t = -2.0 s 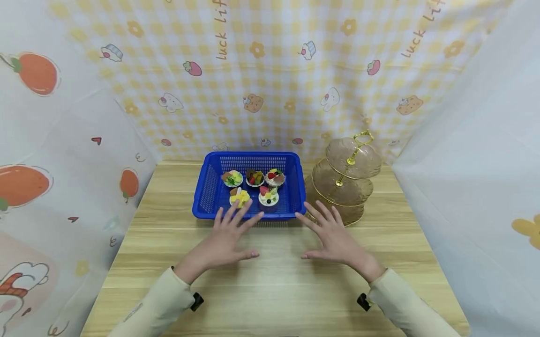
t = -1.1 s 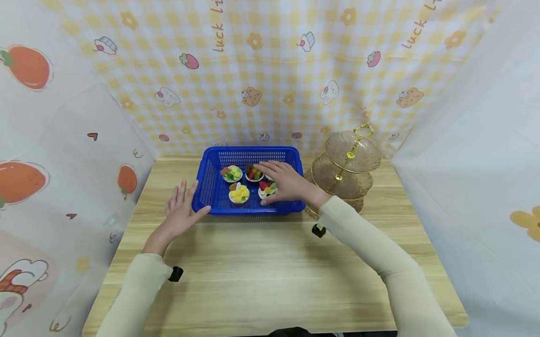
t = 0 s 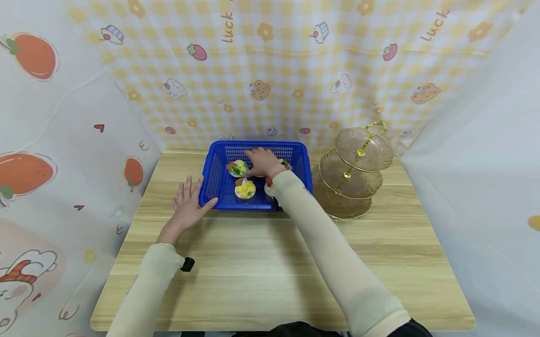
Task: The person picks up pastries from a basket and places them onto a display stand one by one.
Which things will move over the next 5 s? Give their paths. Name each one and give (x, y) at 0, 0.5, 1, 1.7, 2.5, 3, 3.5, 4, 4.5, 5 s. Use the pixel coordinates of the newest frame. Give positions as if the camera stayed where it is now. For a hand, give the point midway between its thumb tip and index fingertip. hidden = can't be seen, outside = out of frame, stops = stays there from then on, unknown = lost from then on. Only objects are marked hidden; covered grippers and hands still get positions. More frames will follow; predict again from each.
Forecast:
cupcake with green leaves and yellow fruit: (238, 168) (238, 168) (238, 168) (238, 168) (236, 174) (236, 174) (237, 169) (237, 164) (247, 169) (275, 168)

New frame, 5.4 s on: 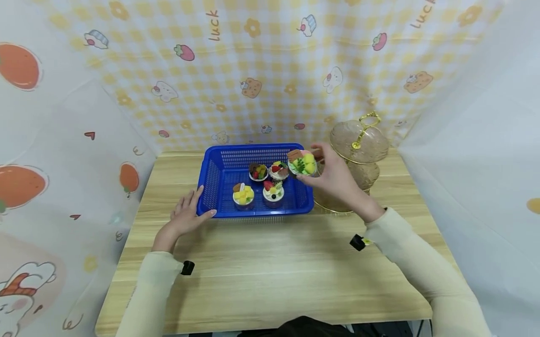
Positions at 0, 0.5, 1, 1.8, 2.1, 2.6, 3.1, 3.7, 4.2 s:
cupcake with green leaves and yellow fruit: (302, 164) (349, 146) (351, 139) (349, 140) stops
right hand: (302, 162) (352, 149) (354, 139) (351, 141) (350, 142) (349, 146) (356, 157) (298, 178) (269, 170)

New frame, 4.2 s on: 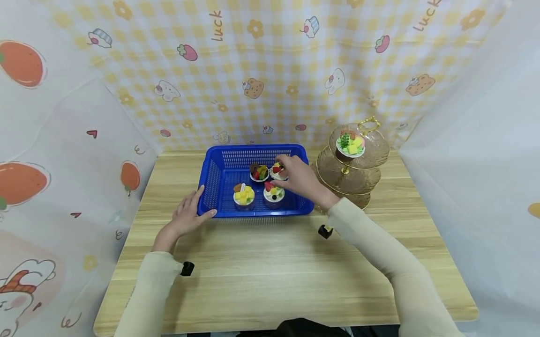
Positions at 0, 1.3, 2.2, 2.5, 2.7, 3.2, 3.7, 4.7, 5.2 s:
chocolate cupcake with red and orange fruit: (259, 173) (259, 173) (257, 172) (257, 171) (257, 169) (256, 164) (266, 167) (377, 164) (387, 144)
right hand: (270, 171) (252, 168) (253, 171) (252, 171) (251, 169) (250, 163) (260, 168) (381, 166) (391, 144)

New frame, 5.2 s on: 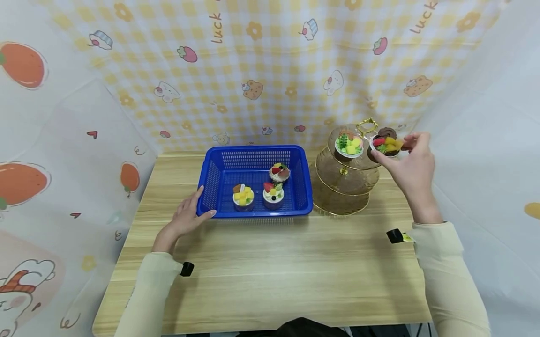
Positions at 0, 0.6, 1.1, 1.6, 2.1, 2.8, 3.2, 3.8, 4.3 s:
right hand: (388, 144) (382, 144) (381, 144) (381, 159) (320, 189) (281, 164) (274, 164) (273, 170) (274, 175)

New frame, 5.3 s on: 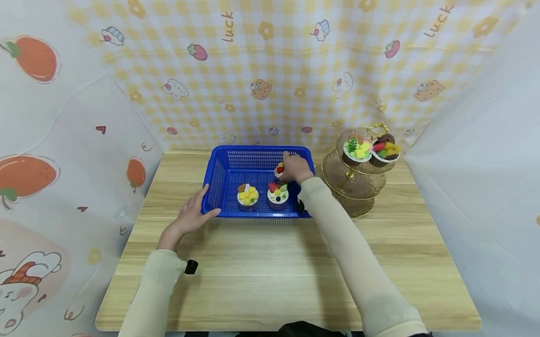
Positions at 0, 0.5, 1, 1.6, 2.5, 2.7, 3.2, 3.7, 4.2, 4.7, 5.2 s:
cream cupcake with red berries and brown wafer: (282, 170) (281, 162) (289, 166) (329, 180) (346, 174) (345, 174) (342, 175) stops
right hand: (278, 166) (279, 159) (288, 164) (330, 181) (348, 173) (347, 173) (345, 173) (343, 181) (319, 186) (259, 177) (239, 187)

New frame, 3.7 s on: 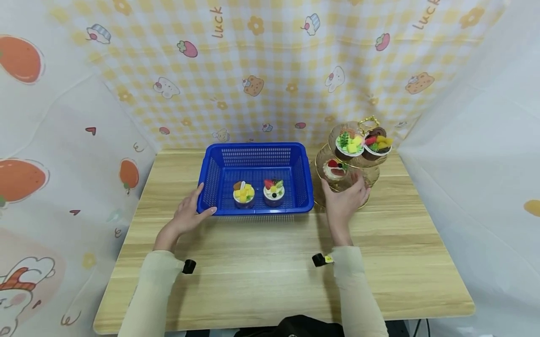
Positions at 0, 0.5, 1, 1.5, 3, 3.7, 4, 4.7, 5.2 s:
cupcake with yellow mango cubes: (243, 193) (243, 193) (243, 193) (243, 193) (244, 170) (287, 176) (318, 191) (372, 183) (369, 175)
right hand: (338, 175) (313, 181) (254, 175) (234, 185) (239, 166) (290, 172) (325, 189) (380, 183) (375, 173)

